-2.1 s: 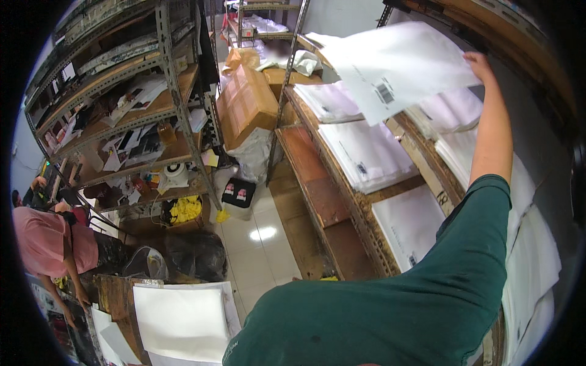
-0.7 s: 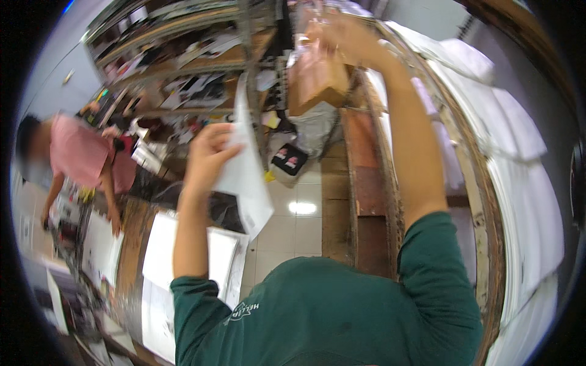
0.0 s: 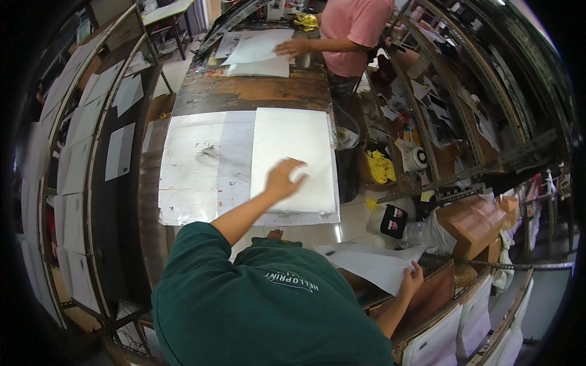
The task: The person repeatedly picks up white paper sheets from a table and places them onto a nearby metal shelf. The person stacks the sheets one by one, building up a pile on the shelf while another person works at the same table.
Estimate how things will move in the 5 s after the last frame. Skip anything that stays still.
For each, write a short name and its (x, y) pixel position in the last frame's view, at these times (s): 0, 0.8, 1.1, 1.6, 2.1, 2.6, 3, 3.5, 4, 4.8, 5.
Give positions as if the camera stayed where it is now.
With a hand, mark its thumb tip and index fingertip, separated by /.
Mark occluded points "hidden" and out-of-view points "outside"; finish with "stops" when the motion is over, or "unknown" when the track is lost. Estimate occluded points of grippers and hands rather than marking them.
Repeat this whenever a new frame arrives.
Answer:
white printed paper sheet: (374, 263) (385, 247) (401, 253) (481, 290) (466, 325) (474, 318) stops
white printed paper sheet: (259, 46) (249, 95) (251, 95) (306, 118) (361, 143) (399, 169) (404, 186) (411, 193) (419, 194) (442, 230) (404, 237)
left hand: (306, 176)/(304, 165) (219, 122)/(220, 119) (229, 104)/(228, 102) (306, 108)/(304, 101) (375, 127)/(372, 120) (413, 153)/(409, 145) (419, 162)/(416, 155) (421, 170)/(418, 165) (424, 179)/(422, 175) (421, 246)/(425, 234) (368, 196)/(366, 183)
right hand: (406, 270)/(411, 262) (394, 262)/(397, 251) (417, 268)/(420, 254) (486, 331)/(490, 330) (468, 359)/(472, 361) (468, 328)/(473, 330) (475, 300)/(476, 305) (484, 316)/(483, 318) (480, 307)/(477, 311) (429, 236)/(426, 234) (421, 244)/(425, 236)

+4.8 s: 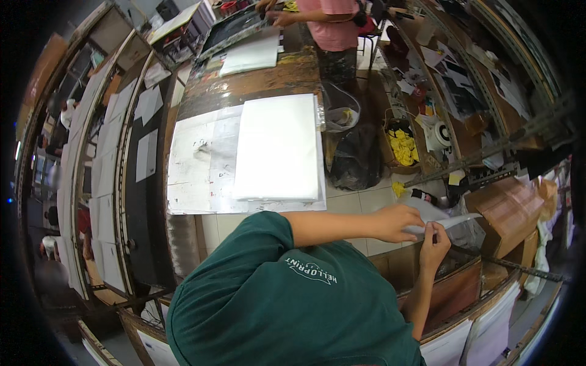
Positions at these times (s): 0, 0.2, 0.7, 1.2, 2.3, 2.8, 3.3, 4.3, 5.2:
white printed paper sheet: (440, 222) (395, 224) (384, 229) (362, 225) (418, 296) (426, 363) outside stops
white printed paper sheet: hidden hidden hidden (240, 39) (248, 82) (224, 110) (235, 111) (313, 198) (274, 291)
left hand: (413, 240)/(422, 226) (341, 177)/(341, 161) (215, 154)/(212, 150) (225, 155)/(218, 148) (218, 106)/(217, 103) (203, 106)/(201, 102) (207, 109)/(207, 103) (309, 217)/(325, 198) (207, 168)/(206, 156)
right hand: (431, 228)/(429, 225) (426, 237)/(431, 228) (397, 238)/(404, 227) (402, 250)/(408, 239) (435, 363)/(453, 349) outside (430, 360)/(438, 365) (457, 293)/(473, 273) (320, 337)/(330, 336)

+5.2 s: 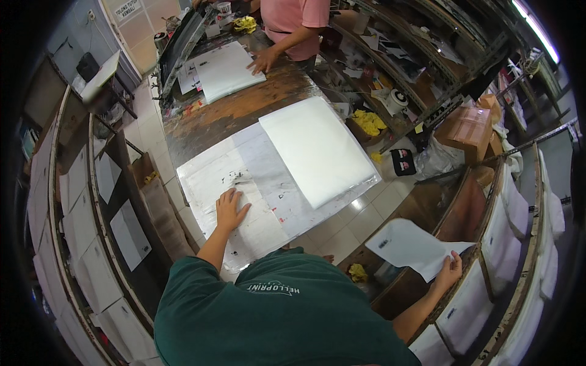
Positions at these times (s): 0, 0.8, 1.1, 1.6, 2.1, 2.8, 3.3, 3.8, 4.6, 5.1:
white printed paper sheet: (414, 247) (397, 235) (388, 246) (394, 256) (468, 296) (465, 310) stops
white printed paper sheet: (224, 69) (224, 69) (224, 69) (232, 116) (229, 145) (239, 167) (290, 189) (375, 245) (375, 271) (364, 270)
left hand: (249, 206)/(240, 194) (239, 191)/(223, 177) (216, 153)/(203, 135) (213, 143)/(213, 139) (225, 177)/(225, 169) (228, 182)/(226, 173) (266, 198)/(269, 171) (376, 234)/(377, 219) (245, 223)/(237, 205) (241, 219)/(233, 201)
right hand: (447, 258)/(452, 251) (431, 249)/(435, 236) (430, 264)/(433, 251) (420, 269)/(422, 256) (465, 350)/(473, 345) (458, 347)/(464, 346) (458, 315)/(465, 313) (458, 266)/(467, 248) (395, 283)/(398, 274) (380, 274)/(387, 264)

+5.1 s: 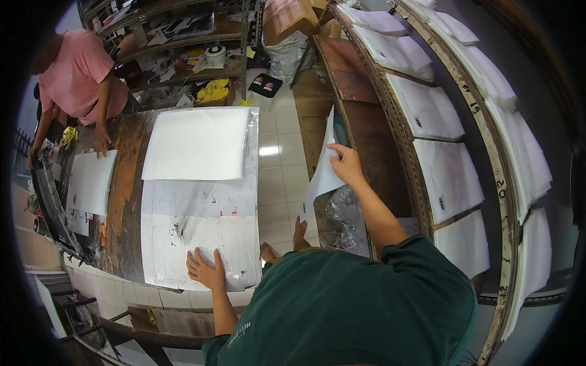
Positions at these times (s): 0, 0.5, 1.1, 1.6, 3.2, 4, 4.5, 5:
white printed paper sheet: (322, 169) (312, 184) (326, 193) (342, 204) (446, 184) stops
white printed paper sheet: (92, 181) (92, 181) (92, 181) (127, 203) (168, 213) (238, 221) (298, 217) (347, 248)
left hand: (216, 252)/(196, 249) (219, 252)/(200, 249) (153, 237)/(132, 238) (150, 237)/(146, 235) (195, 252)/(186, 245) (249, 262)/(248, 259) (324, 214)/(322, 213) (326, 273)/(322, 248)
right hand: (335, 158)/(331, 148) (347, 172)/(341, 159) (365, 175)/(358, 165) (367, 195)/(359, 183) (437, 180)/(444, 171) (443, 179)/(449, 171) (411, 214)/(408, 188) (355, 231)/(353, 225)

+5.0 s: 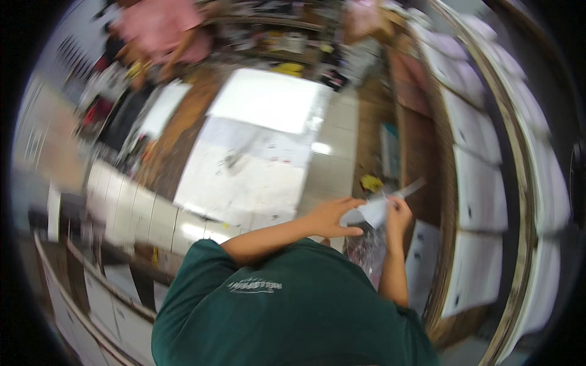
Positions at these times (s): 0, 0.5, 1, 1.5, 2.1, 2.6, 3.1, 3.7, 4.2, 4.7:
white printed paper sheet: (380, 209) (364, 210) (358, 198) (358, 201) (345, 211) (346, 215) (453, 233) (475, 268) stops
white printed paper sheet: hidden hidden (144, 113) (144, 113) (144, 113) (189, 122) (203, 150) (247, 160) (287, 165) (312, 167)
left hand: (355, 227)/(358, 202) (238, 214)/(223, 192) unknown
right hand: (389, 205)/(388, 199) (390, 209)/(394, 197) (387, 202)/(393, 190) (388, 206)/(393, 192) (389, 218)/(396, 202) (383, 239)/(382, 218) (487, 275)/(493, 258) (494, 286)/(502, 280) (494, 279)/(503, 275) (478, 259)/(487, 255)

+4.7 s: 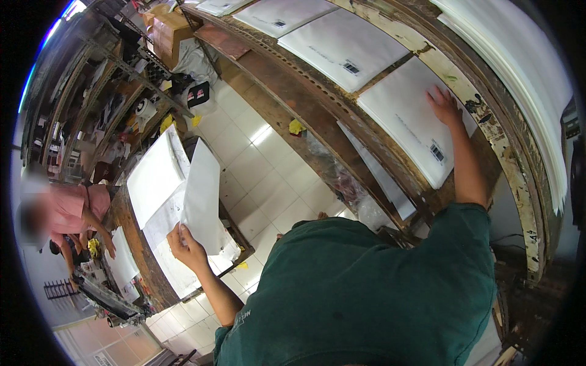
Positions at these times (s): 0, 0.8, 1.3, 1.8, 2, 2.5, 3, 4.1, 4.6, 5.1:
white printed paper sheet: (201, 197) (195, 252) (237, 246) (246, 257) (257, 254) (266, 267) (249, 262) (176, 290) outside (466, 357)
white printed paper sheet: hidden hidden hidden hidden hidden hidden (115, 269) (122, 256) (150, 247) (165, 234)
left hand: (183, 227)/(180, 224) (253, 216)/(252, 207) (191, 268)/(181, 265) (181, 276)/(173, 274) (179, 277)/(172, 274) unknown
right hand: (428, 94)/(435, 80) (256, 199)/(256, 190) (315, 198)/(311, 190) (326, 227)/(326, 212) (324, 226)/(326, 212) (325, 232)/(331, 219) (318, 215)/(321, 202) (301, 243)/(299, 230) unknown

